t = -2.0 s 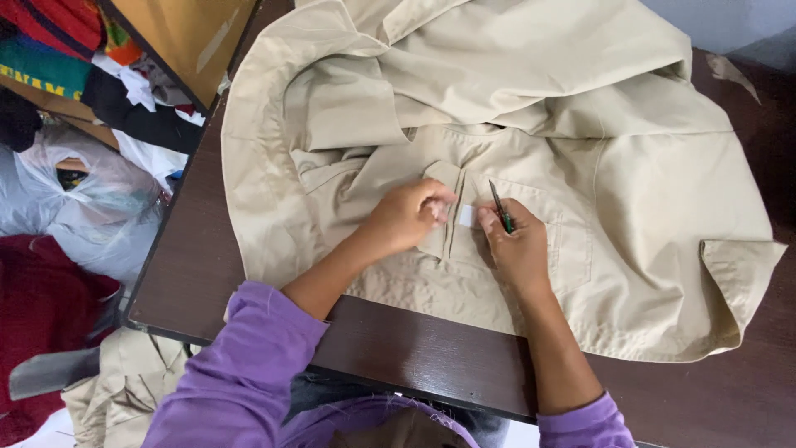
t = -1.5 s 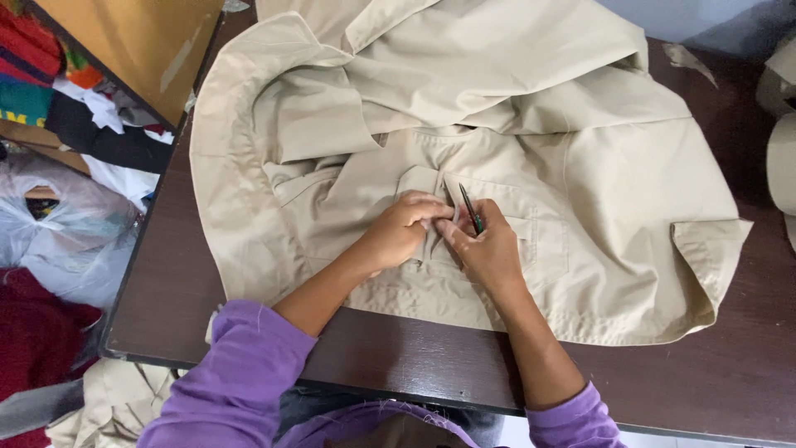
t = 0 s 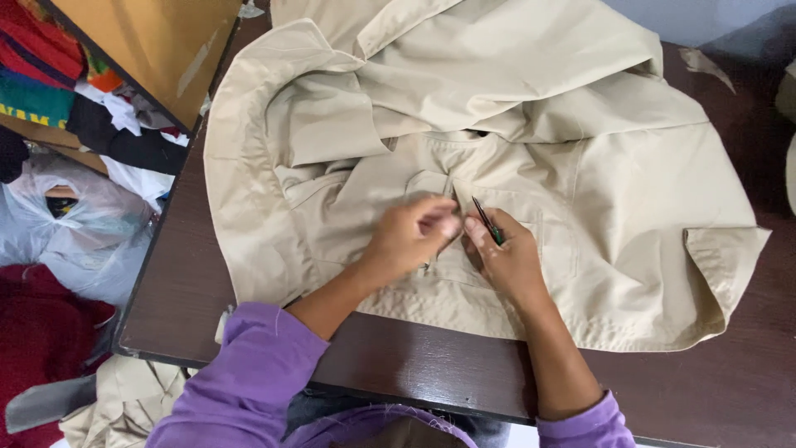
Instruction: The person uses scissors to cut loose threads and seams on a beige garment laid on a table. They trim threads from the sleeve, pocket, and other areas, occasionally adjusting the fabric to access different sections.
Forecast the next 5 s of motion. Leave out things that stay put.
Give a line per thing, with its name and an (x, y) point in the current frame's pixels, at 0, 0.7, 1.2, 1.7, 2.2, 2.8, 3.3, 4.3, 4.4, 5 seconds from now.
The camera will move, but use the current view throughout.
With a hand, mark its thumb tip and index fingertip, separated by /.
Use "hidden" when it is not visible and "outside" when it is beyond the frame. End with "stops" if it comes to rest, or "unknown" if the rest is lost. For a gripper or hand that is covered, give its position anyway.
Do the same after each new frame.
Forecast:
beige shirt: (479, 168) (473, 169) (471, 169) (471, 169) (471, 170) (466, 169) stops
black thread snips: (489, 221) (488, 220) (492, 204) (497, 198) (504, 208) (505, 206) (489, 213) (462, 199) (463, 198) (468, 207)
left hand: (450, 229)/(450, 200) (460, 239)/(464, 202) (462, 246)/(459, 201) (461, 245)/(459, 201) (463, 227)/(459, 221) (467, 264)/(459, 266) (448, 199)/(437, 172) (445, 197)/(451, 185) stops
right hand: (469, 221)/(467, 217) (470, 215)/(464, 210) (483, 207)/(482, 204) (489, 200)/(485, 205) (474, 221)/(477, 222) (480, 213)/(485, 221) (467, 227)/(475, 214) (458, 206)/(461, 207) (460, 204)/(462, 207) (463, 216)/(472, 213)

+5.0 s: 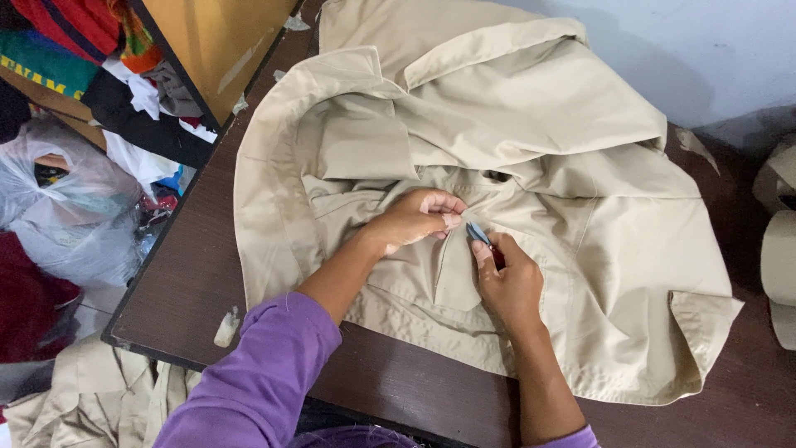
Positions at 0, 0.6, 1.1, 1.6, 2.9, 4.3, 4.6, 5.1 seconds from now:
beige shirt: (481, 197) (480, 197) (479, 195) (479, 193) (477, 206) (445, 211) (460, 220) (472, 232)
black thread snips: (480, 236) (503, 225) (477, 254) (592, 235) (712, 377) outside outside outside
left hand: (461, 221)/(464, 210) (459, 220)/(464, 206) (444, 216)/(454, 196) (446, 233)/(445, 201) (458, 249)/(447, 235) (577, 415)/(587, 408) (569, 437)/(581, 412) outside
right hand: (475, 245)/(483, 243) (500, 227)/(499, 231) (460, 247)/(460, 250) (586, 230)/(588, 228) (679, 375)/(715, 371) (651, 433)/(669, 432) outside outside

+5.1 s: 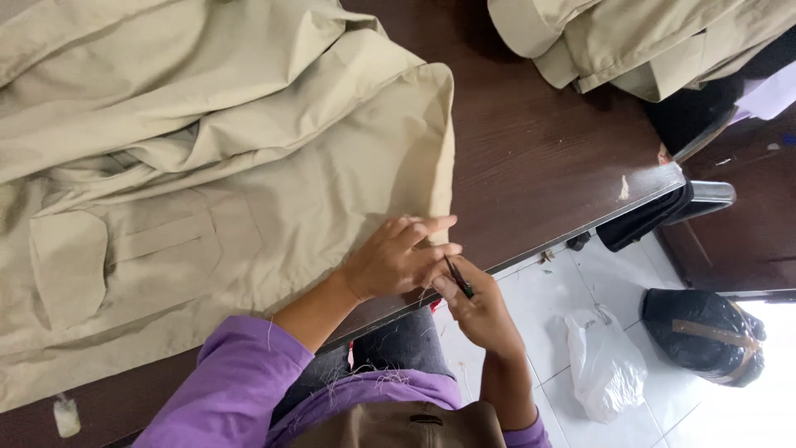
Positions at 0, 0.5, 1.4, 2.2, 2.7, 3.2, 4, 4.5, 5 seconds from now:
beige shirt: (193, 162) (164, 179) (130, 199) (114, 202) (133, 194) (118, 207) (150, 226) (183, 198) (149, 177)
black thread snips: (459, 277) (452, 253) (417, 242) (415, 242) (394, 250) (371, 243) (323, 239) (414, 172) (433, 95)
left hand: (451, 270)/(455, 245) (420, 238)/(412, 241) (399, 228)/(397, 230) (392, 225)/(397, 228) (261, 268)/(283, 263) (215, 219)/(237, 213) (219, 262)/(218, 263) (253, 274)/(259, 251) (284, 227)/(288, 216)
right hand: (427, 276)/(423, 277) (432, 249)/(428, 257) (424, 252)/(422, 242) (426, 254)/(422, 231) (393, 260)/(393, 226) (354, 247)/(342, 237) (309, 241)/(312, 239) (409, 175)/(416, 152) (411, 107)/(408, 112)

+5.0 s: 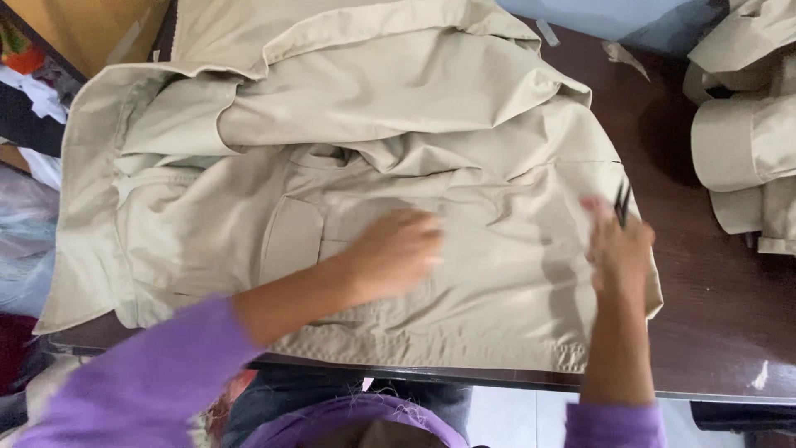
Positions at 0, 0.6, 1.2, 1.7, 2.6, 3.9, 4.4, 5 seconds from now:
beige shirt: (348, 168) (360, 179) (349, 185) (345, 184) (349, 186) (342, 178) (335, 172) (342, 168)
black thread snips: (622, 207) (514, 220) (523, 191) (523, 199) (507, 169) (498, 180) (463, 146) (467, 135)
left hand: (428, 261)/(433, 251) (460, 201)/(461, 174) (464, 207)/(460, 173) (464, 210)/(456, 170) (443, 228)/(448, 220) (343, 142)/(347, 128) (344, 149)/(344, 134) (352, 166)/(352, 165)
right hand: (593, 207)/(584, 208) (500, 241)/(501, 227) (502, 202)/(506, 205) (521, 217)/(523, 230) (487, 173)/(486, 175) (484, 179)/(483, 175) (450, 142)/(450, 144) (446, 143)/(437, 141)

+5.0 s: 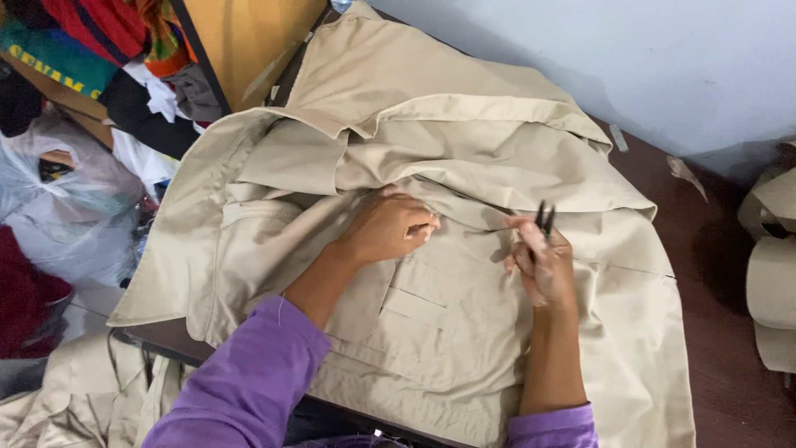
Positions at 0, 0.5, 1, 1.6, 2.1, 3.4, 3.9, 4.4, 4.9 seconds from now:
beige shirt: (417, 224) (426, 223) (429, 224) (427, 220) (431, 226) (460, 254) (472, 268) hidden hidden
black thread snips: (545, 221) (523, 224) (555, 223) (556, 225) (575, 228) (715, 393) (702, 365) (705, 401) (707, 440)
left hand: (429, 225)/(427, 224) (395, 177)/(411, 162) (361, 146)/(373, 122) (367, 149)/(367, 147) (283, 104)/(285, 95) (374, 176)/(336, 113) (359, 177)/(342, 145) unknown
right hand: (523, 224)/(511, 219) (510, 225)/(506, 221) (539, 221)/(536, 218) (539, 222)/(537, 221) (562, 218)/(557, 218) (695, 383)/(679, 367) (670, 353)/(672, 360) unknown

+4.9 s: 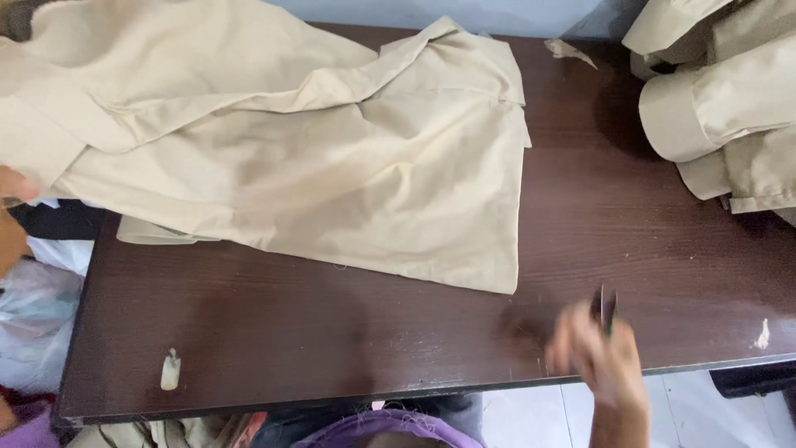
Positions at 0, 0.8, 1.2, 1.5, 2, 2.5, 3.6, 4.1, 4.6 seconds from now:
beige shirt: hidden (306, 150) (314, 144) (314, 141) (320, 144) (328, 154) (315, 154) (313, 165) (297, 185)
black thread snips: (603, 311) (579, 295) (584, 304) (554, 300) (577, 285) (649, 318) (510, 217) (521, 217) (544, 228)
right hand: (583, 329)/(575, 333) (571, 291)/(554, 306) (556, 290)/(542, 297) (524, 292)/(526, 291) (549, 281)/(550, 288) (614, 300)/(608, 295) (511, 231)/(510, 204) (524, 223)/(523, 206) (526, 218)/(518, 211)

